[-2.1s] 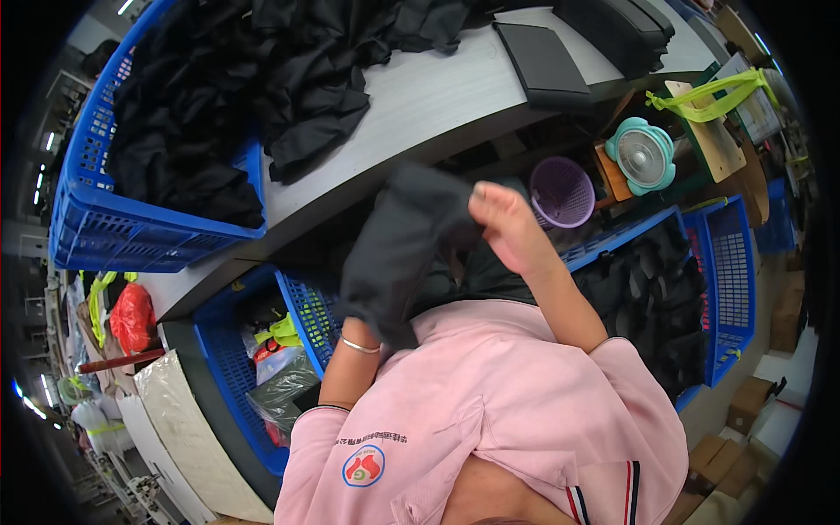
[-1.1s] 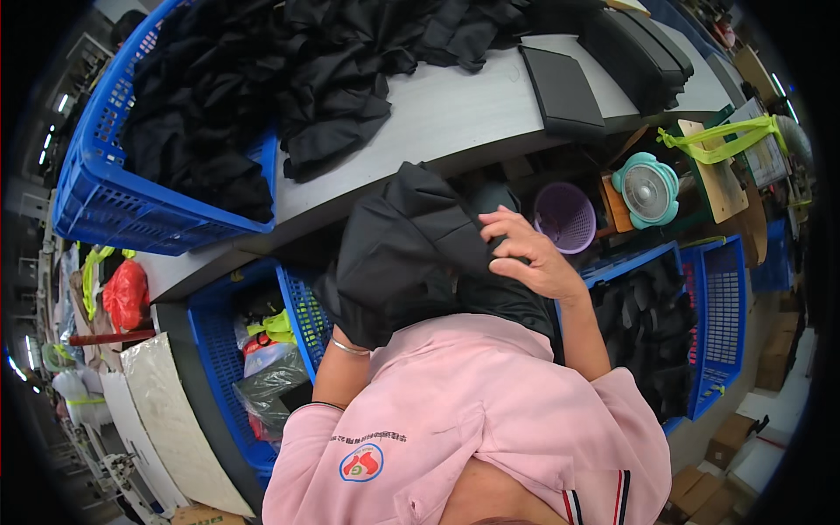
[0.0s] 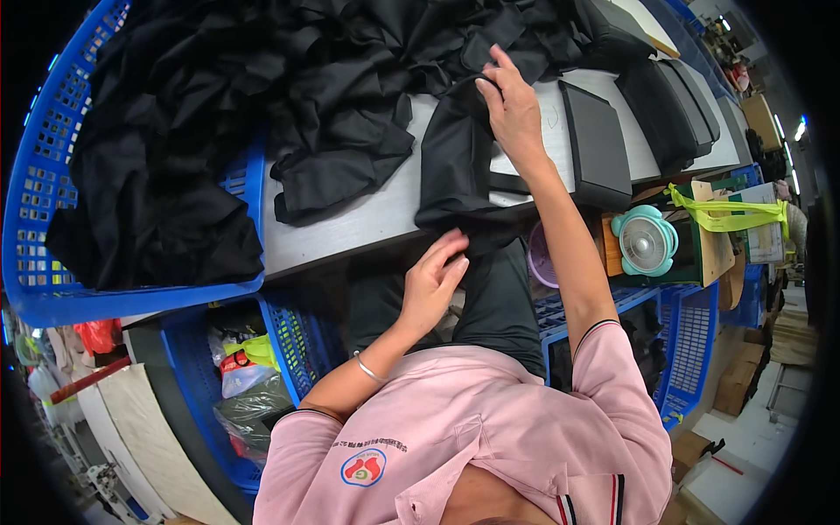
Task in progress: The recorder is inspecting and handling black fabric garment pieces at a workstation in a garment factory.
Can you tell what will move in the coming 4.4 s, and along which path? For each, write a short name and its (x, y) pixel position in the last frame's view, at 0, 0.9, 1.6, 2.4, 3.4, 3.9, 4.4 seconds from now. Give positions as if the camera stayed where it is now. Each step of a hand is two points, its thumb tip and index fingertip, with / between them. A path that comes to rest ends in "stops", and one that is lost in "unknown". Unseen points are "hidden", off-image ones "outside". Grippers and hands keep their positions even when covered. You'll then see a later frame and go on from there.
black fabric sleeve with strap loop: (457, 164) (494, 140) (499, 139) (484, 143) (514, 147) stops
stiff black insert panel: (597, 142) (597, 142) (597, 142) (597, 142) (615, 131) (517, 248) (506, 263)
left hand: (462, 260)/(464, 242) (501, 206)/(497, 193) (413, 167)/(398, 150) (404, 177)/(412, 154) (534, 211)/(531, 174) (503, 277)/(533, 229) (526, 270)/(526, 248)
right hand: (480, 84)/(485, 81) (507, 196)/(518, 183) (551, 170)/(551, 164) (529, 186)/(535, 166) (604, 158)/(607, 160) (526, 329)/(521, 322) (518, 309)/(522, 279)

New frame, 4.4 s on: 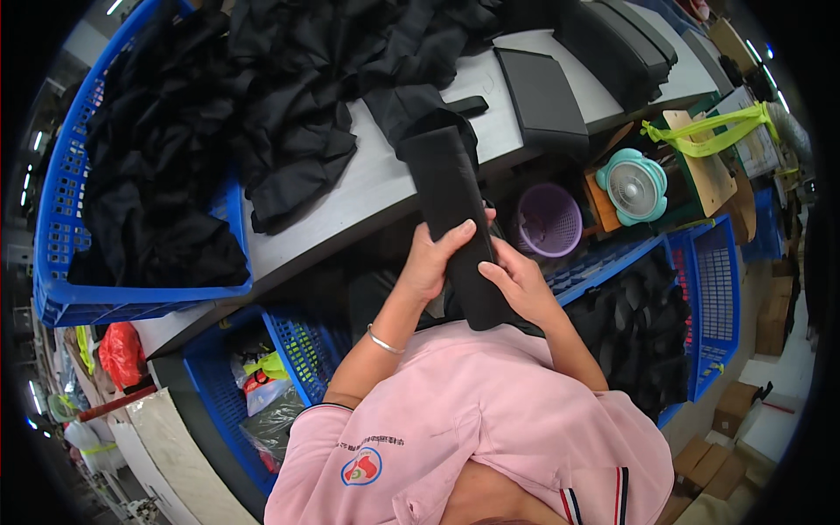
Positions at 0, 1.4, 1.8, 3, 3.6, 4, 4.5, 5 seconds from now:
black fabric sleeve with strap loop: (409, 114) (441, 149) (492, 160) (477, 170) (471, 163) (435, 141) (427, 124) (449, 157)
stiff black insert panel: (457, 223) (485, 233) hidden hidden hidden hidden hidden hidden
left hand: (472, 224)/(476, 205) (458, 219)/(498, 189) (505, 276)/(556, 250) (471, 257)/(463, 204) (465, 258)/(443, 204) (405, 224)/(414, 212) (445, 219)/(452, 229) (423, 229)/(434, 218)
right hand: (484, 268)/(486, 240) (495, 251)/(491, 221) (483, 244)/(479, 223) (506, 195)/(483, 184) (495, 182)/(479, 171) (451, 181)/(436, 174) (429, 212)/(428, 193) (458, 241)/(460, 233)

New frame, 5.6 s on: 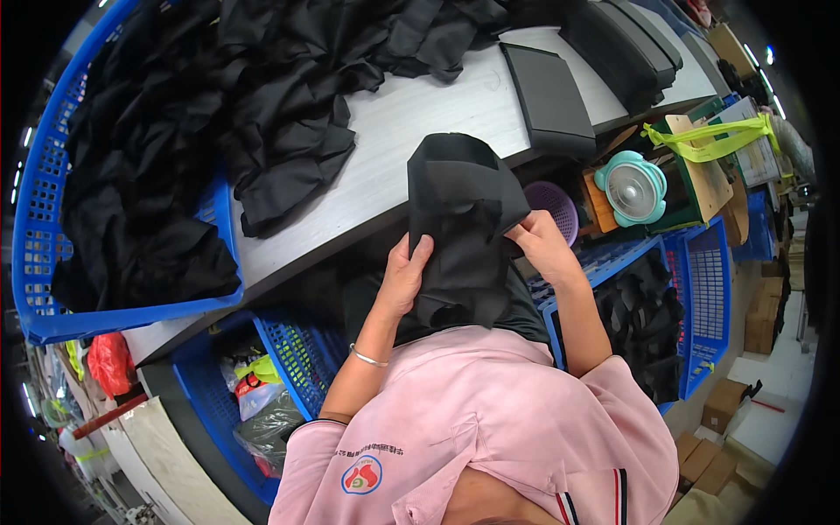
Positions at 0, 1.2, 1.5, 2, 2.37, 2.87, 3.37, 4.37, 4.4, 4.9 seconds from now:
black fabric sleeve with strap loop: (462, 236) (434, 237) (452, 246) (442, 235) (432, 221) (421, 192) (425, 199) (627, 278) (631, 284) hidden
stiff black insert panel: (459, 190) (446, 191) (442, 191) (425, 169) (415, 153) (453, 258) (459, 265) (592, 304) (600, 309) hidden
left hand: (432, 238)/(438, 226) (424, 231)/(422, 225) (438, 241)/(436, 232) (429, 231)/(429, 221) (436, 242)/(436, 232) (418, 218)/(416, 211) (428, 226)/(425, 220) (455, 266)/(453, 255) (453, 269)/(452, 258) (454, 278)/(456, 272)
right hand: (498, 227)/(487, 224) (509, 210)/(489, 210) (474, 223)/(480, 232) (470, 212)/(471, 205) (477, 225)/(472, 216) (481, 207)/(482, 194) (502, 216)/(500, 203) (619, 293)/(619, 293) (633, 300)/(632, 302) (612, 260)/(613, 256)

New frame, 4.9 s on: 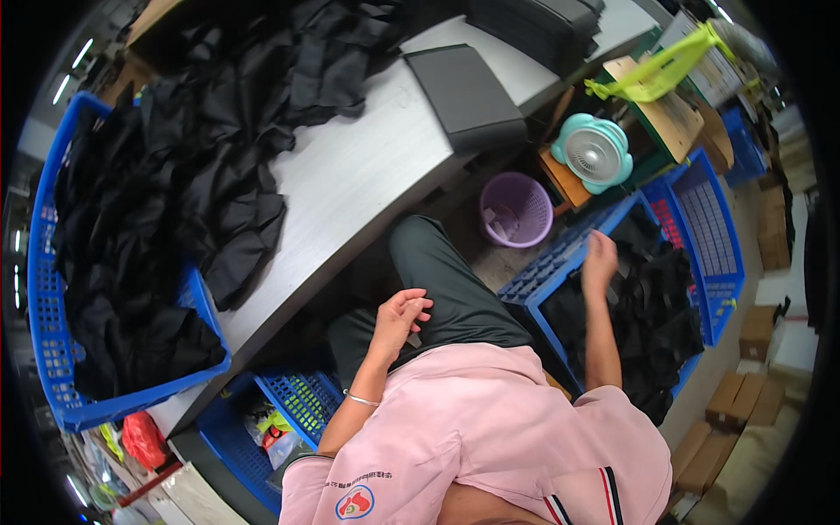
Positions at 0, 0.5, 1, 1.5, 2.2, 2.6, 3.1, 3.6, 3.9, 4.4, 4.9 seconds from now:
black fabric sleeve with strap loop: (331, 68) (331, 68) (329, 139) (354, 213) (433, 255) (400, 257) (368, 288) (374, 333) (400, 327) (322, 321) (324, 329)
left hand: (421, 300)/(425, 293) (397, 292)/(403, 284) (341, 231)/(316, 212) (375, 218)/(375, 205) (471, 312)/(478, 307) (371, 198)/(378, 197) (356, 231)/(357, 229) (347, 260)/(357, 253) (406, 277)/(423, 255) (318, 259)/(314, 231) (377, 282)/(370, 243)
right hand: (593, 238)/(593, 233) (369, 85)/(387, 69) (373, 172)/(369, 178) (429, 277)/(429, 273) (395, 168)/(383, 170) (387, 263)/(376, 235) (413, 267)/(434, 212) (383, 235)/(379, 250) (336, 305)/(355, 312) (420, 266)/(413, 261) (405, 263)/(409, 271)

